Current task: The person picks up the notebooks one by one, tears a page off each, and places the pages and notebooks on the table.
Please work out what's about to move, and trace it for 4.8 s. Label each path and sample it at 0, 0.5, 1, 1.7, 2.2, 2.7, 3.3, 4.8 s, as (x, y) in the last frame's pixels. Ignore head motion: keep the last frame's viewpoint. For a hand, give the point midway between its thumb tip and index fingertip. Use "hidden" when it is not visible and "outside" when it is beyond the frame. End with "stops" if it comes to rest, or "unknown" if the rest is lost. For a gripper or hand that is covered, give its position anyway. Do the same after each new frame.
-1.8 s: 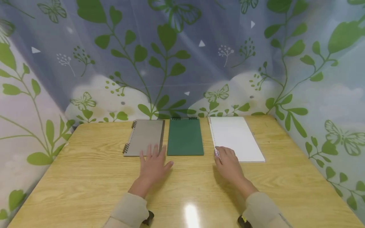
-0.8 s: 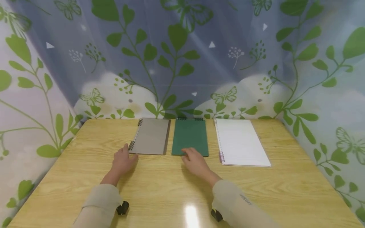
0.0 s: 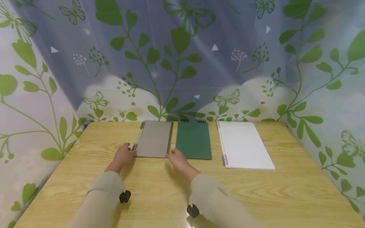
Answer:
gray-brown spiral notebook: (154, 139) (154, 139) (151, 139) (149, 144) (143, 156) (139, 171) (145, 172) (145, 171)
left hand: (135, 146) (139, 148) (143, 148) (136, 154) (127, 166) (123, 181) (127, 179) (148, 154)
right hand: (170, 150) (168, 148) (167, 153) (167, 155) (162, 168) (159, 183) (164, 181) (150, 165)

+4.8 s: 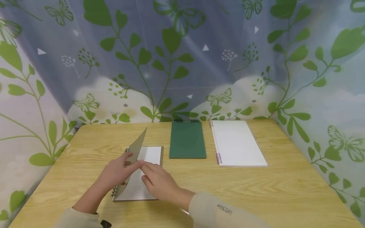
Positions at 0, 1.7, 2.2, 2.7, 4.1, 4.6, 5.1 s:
white lined notebook page: (146, 170) (146, 170) (146, 170) (146, 170) (140, 173) (140, 173) (136, 168)
left hand: (141, 155) (88, 177) (106, 167) (152, 174) (155, 175) (154, 172) (145, 156)
right hand: (143, 166) (155, 177) (156, 173) (161, 168) (162, 166) (163, 165) (159, 162)

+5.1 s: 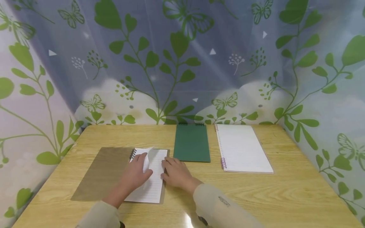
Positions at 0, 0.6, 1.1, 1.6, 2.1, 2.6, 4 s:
white lined notebook page: (141, 170) (132, 163) (121, 163) (116, 169) (111, 173) stops
left hand: (149, 158) (127, 148) (116, 151) unknown

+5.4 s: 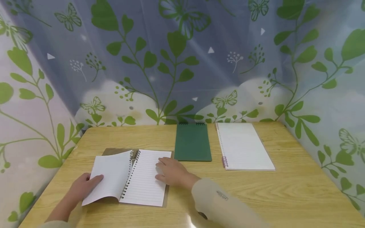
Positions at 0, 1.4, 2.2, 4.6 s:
white lined notebook page: (108, 177) (103, 177) (100, 179) (94, 177)
left hand: (103, 175) (95, 185) (95, 186) (82, 184)

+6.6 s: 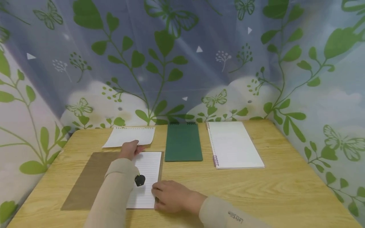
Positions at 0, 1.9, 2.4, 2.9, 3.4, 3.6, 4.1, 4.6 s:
gray-brown spiral notebook: (136, 179) (128, 180) (128, 178) (133, 178) (139, 177) (139, 177) (137, 176) (135, 177)
left hand: (143, 142) (82, 181) (90, 162) (124, 155) (149, 166) (152, 169) (152, 179) (152, 178)
right hand: (155, 193) (154, 191) (154, 190) (148, 178) (149, 163) (151, 165) (159, 169) (164, 167)

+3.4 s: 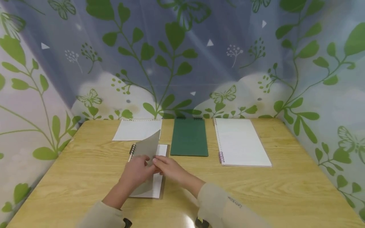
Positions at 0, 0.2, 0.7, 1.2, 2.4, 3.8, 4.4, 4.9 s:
green spiral notebook: (189, 136) (189, 136) (189, 136) (189, 136) (190, 137) (191, 172) stops
left hand: (156, 160) (158, 163) (158, 172) (158, 171) (174, 142) (174, 185) (173, 190) (171, 177)
right hand: (155, 156) (157, 158) (164, 163) (170, 161) (207, 143) (208, 176) (210, 180) (209, 175)

